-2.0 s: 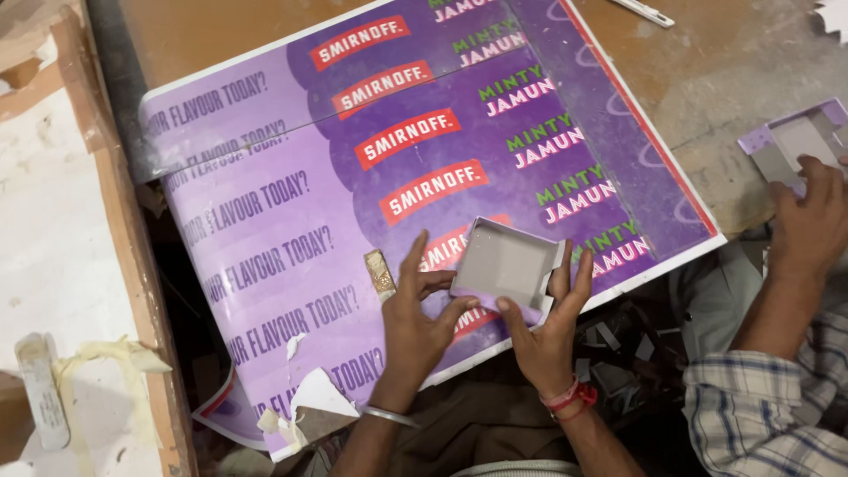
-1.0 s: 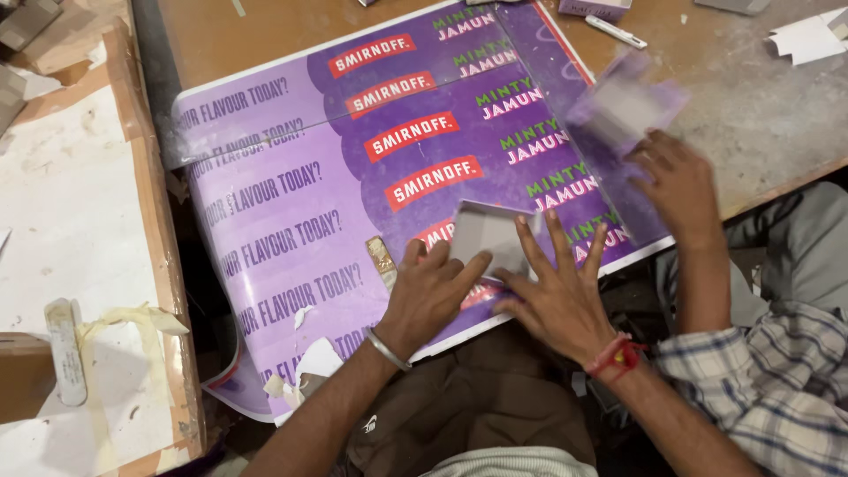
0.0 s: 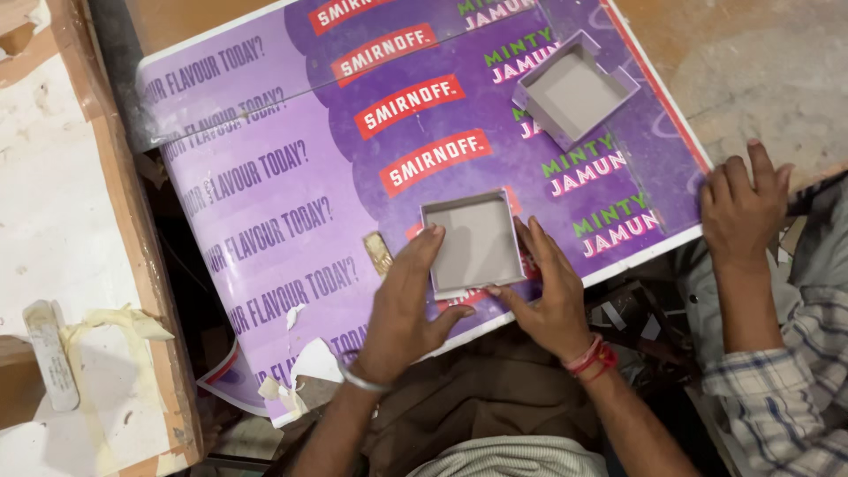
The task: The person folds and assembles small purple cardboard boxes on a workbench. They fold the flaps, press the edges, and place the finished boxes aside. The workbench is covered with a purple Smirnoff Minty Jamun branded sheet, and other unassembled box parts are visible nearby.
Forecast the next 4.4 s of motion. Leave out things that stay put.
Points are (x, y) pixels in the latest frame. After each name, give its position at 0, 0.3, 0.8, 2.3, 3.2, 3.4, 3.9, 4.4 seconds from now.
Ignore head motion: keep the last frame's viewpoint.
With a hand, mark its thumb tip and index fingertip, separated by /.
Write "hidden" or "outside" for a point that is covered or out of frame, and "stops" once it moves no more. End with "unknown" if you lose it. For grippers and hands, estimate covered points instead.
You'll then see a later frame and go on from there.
small purple cardboard box: (472, 244) (468, 243) (465, 243) (466, 236) (466, 236) (465, 234) (468, 233) (457, 225)
flat gold metal strip: (384, 265) (384, 265) (382, 274) (394, 312) stops
left hand: (473, 310)/(438, 228) (462, 291)/(430, 236) (471, 279)/(417, 231) (471, 283)/(505, 227) (469, 286)/(503, 210) (468, 292)/(502, 206) (481, 298)/(501, 210) (435, 324)/(444, 305)
right hand: (487, 289)/(535, 215) (482, 281)/(536, 222) (482, 272)/(540, 221) (480, 277)/(529, 219) (478, 273)/(527, 223) (480, 272)/(526, 222) (478, 275)/(532, 223) (485, 266)/(509, 224)

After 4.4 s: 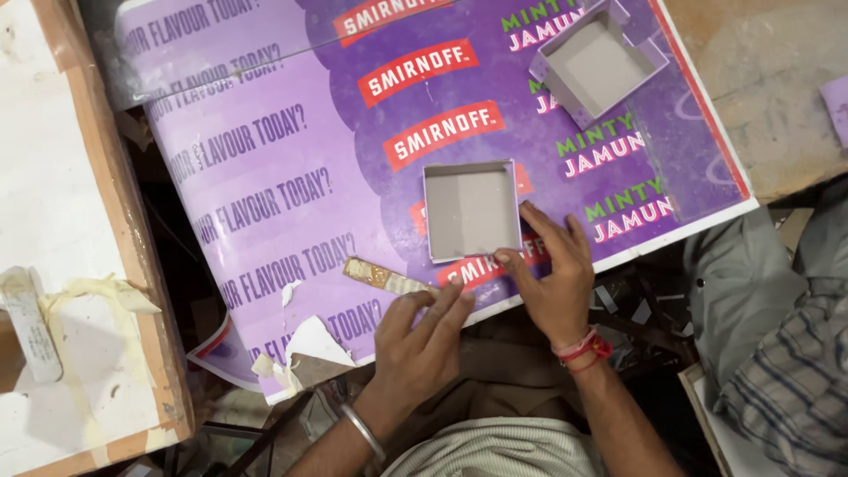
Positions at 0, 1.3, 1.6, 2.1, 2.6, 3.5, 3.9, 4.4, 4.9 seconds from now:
small purple cardboard box: (470, 211) (468, 210) (475, 197) (484, 195) (486, 199) (487, 200) (488, 190) (494, 215) (464, 236)
flat gold metal strip: (390, 280) (390, 280) (390, 280) (390, 280) (390, 280) (390, 280) (390, 280) (388, 267) (436, 293)
left hand: (447, 313)/(457, 294) (476, 274)/(518, 238) (466, 251)/(486, 196) (474, 258)/(488, 231) (484, 246)/(509, 216) (486, 255)/(517, 210) (413, 284)/(426, 233) (423, 271)/(424, 251) (468, 299)/(471, 272)
right hand: (499, 254)/(525, 211) (505, 250)/(512, 233) (496, 248)/(522, 237) (496, 249)/(523, 243) (501, 247)/(517, 237) (509, 247)/(503, 214) (518, 202)/(566, 136) (516, 176)/(494, 144) (463, 238)/(451, 194)

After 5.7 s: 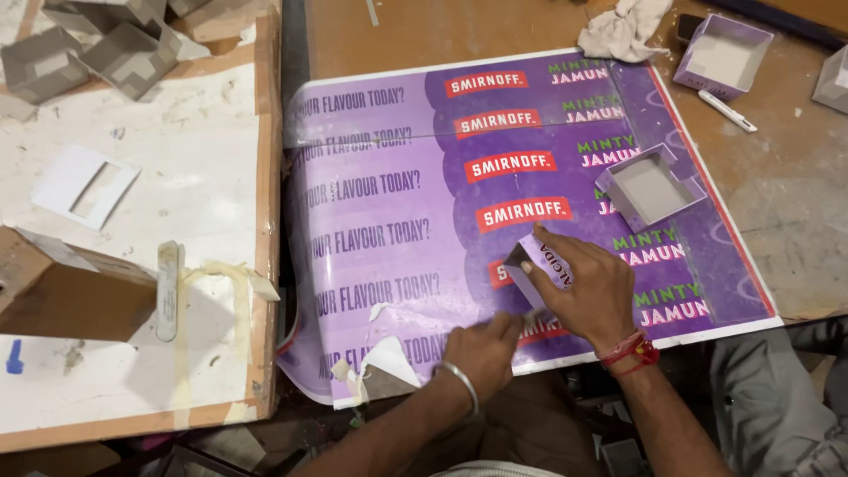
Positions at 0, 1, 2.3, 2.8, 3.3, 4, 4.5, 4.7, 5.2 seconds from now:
small purple cardboard box: (539, 266) (545, 270) (545, 314) (544, 315) (531, 319) (530, 311) stops
flat gold metal strip: (530, 322) hidden hidden hidden hidden (516, 301) stops
left hand: (505, 350)/(518, 322) (526, 332)/(536, 320) (481, 309)/(483, 304) (495, 320)/(504, 311) (506, 328)/(507, 327) (514, 344)/(523, 329) (510, 336)/(518, 329) (502, 327)/(507, 320) (508, 354)/(517, 325)
right hand: (526, 267)/(534, 228) (530, 264)/(544, 227) (549, 322)/(588, 299) (532, 335)/(541, 311) (535, 334)/(537, 303) (530, 338)/(531, 310) (536, 338)/(530, 309) (536, 338)/(530, 309) (531, 348)/(536, 321)

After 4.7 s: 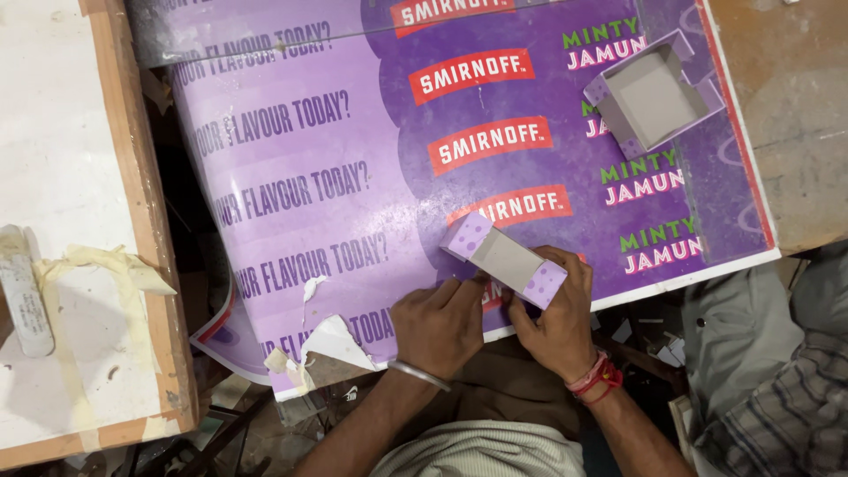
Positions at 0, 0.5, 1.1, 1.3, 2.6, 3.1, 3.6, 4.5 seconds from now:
small purple cardboard box: (504, 260) (502, 265) (502, 261) (505, 259) (488, 249) (519, 268) (522, 260) (517, 257)
flat gold metal strip: (492, 297) (491, 300) hidden hidden (464, 282) (458, 252) stops
left hand: (473, 292)/(479, 284) (480, 322)/(490, 288) (459, 343)/(479, 300) (455, 322)/(471, 285) (457, 307)/(460, 281) (450, 285)/(463, 258) (449, 266)/(453, 248) (449, 285)/(456, 261)
right hand: (512, 296)/(507, 265) (507, 307)/(513, 277) (502, 302)/(515, 277) (499, 301)/(511, 283) (513, 273)/(531, 249) (535, 312)/(575, 305) (530, 304)/(585, 298) (523, 303)/(573, 302)

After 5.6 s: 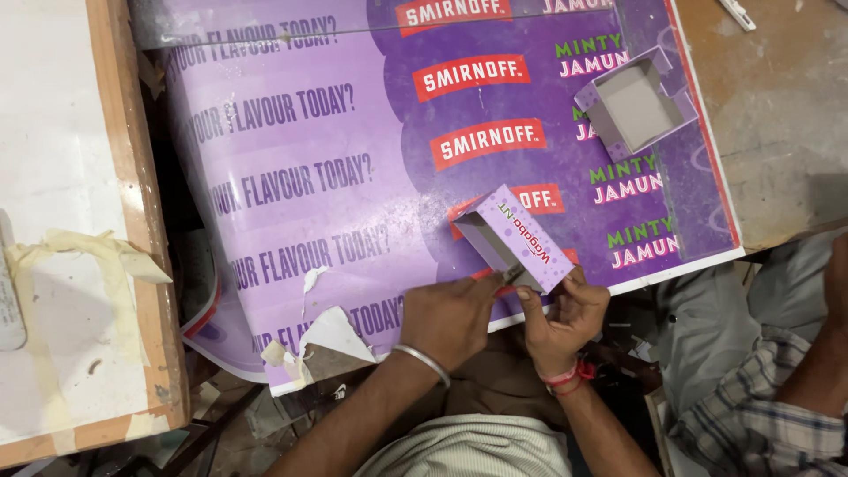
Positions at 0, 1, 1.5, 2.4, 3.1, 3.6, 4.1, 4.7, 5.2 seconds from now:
small purple cardboard box: (514, 241) (529, 247) (543, 245) (524, 204) (519, 209) (533, 234) (510, 276) outside hidden
small purple cardboard box: (635, 105) (635, 105) (635, 105) (635, 105) (635, 105) (635, 105) (635, 105) (635, 105) (601, 125)
flat gold metal strip: (505, 278) hidden hidden (438, 200) stops
left hand: (489, 299)/(499, 275) (486, 283)/(492, 259) (474, 269)/(473, 240) (472, 265)/(472, 209) (463, 255)/(450, 212) (468, 258)/(452, 214) (407, 235)/(389, 211) (402, 230)/(393, 217) (420, 234)/(418, 225)
right hand: (522, 285)/(568, 281) (568, 260)/(630, 225) (564, 244)/(622, 202) (496, 244)/(481, 187) (567, 185)/(569, 168) (552, 183)/(552, 171) (506, 225)/(506, 211) (533, 70)/outside (602, 185)/(608, 175)

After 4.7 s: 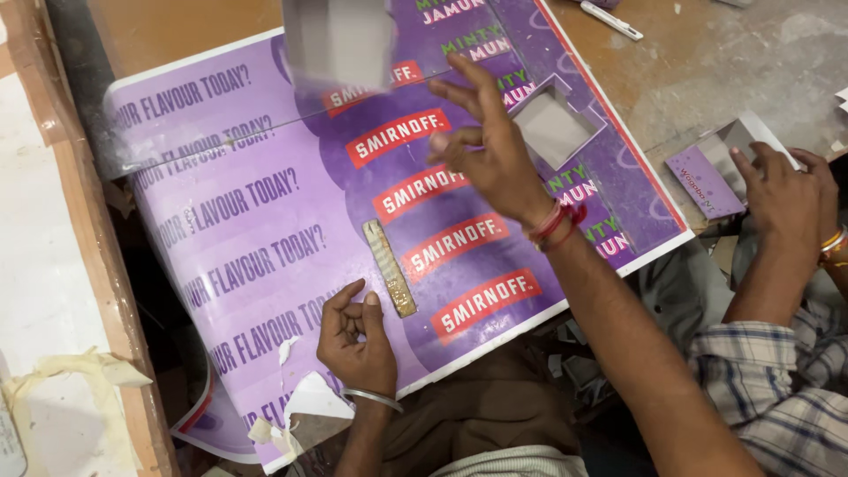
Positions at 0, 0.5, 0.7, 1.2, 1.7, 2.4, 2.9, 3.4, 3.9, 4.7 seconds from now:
small purple cardboard box: (556, 123) (533, 166) (523, 296) (494, 277) (494, 277) (507, 263) (503, 259) (501, 268) (492, 275) (495, 285)
left hand: (373, 296)/(363, 286) (391, 295)/(388, 288) (394, 299)/(392, 290) (450, 327)/(451, 301) (489, 321)/(494, 292) (466, 289)/(451, 267) (474, 221)/(474, 224) (473, 229)/(472, 227) (492, 237)/(471, 235) (436, 255)/(408, 209)
right hand: (442, 145)/(460, 73) (548, 217)/(550, 207) (557, 252)/(541, 246) (521, 312)/(517, 309) (503, 317)/(508, 315) (533, 252)/(540, 222) (502, 218)/(498, 215) (501, 231)/(494, 227) (496, 234)/(484, 217) (507, 244)/(506, 214)

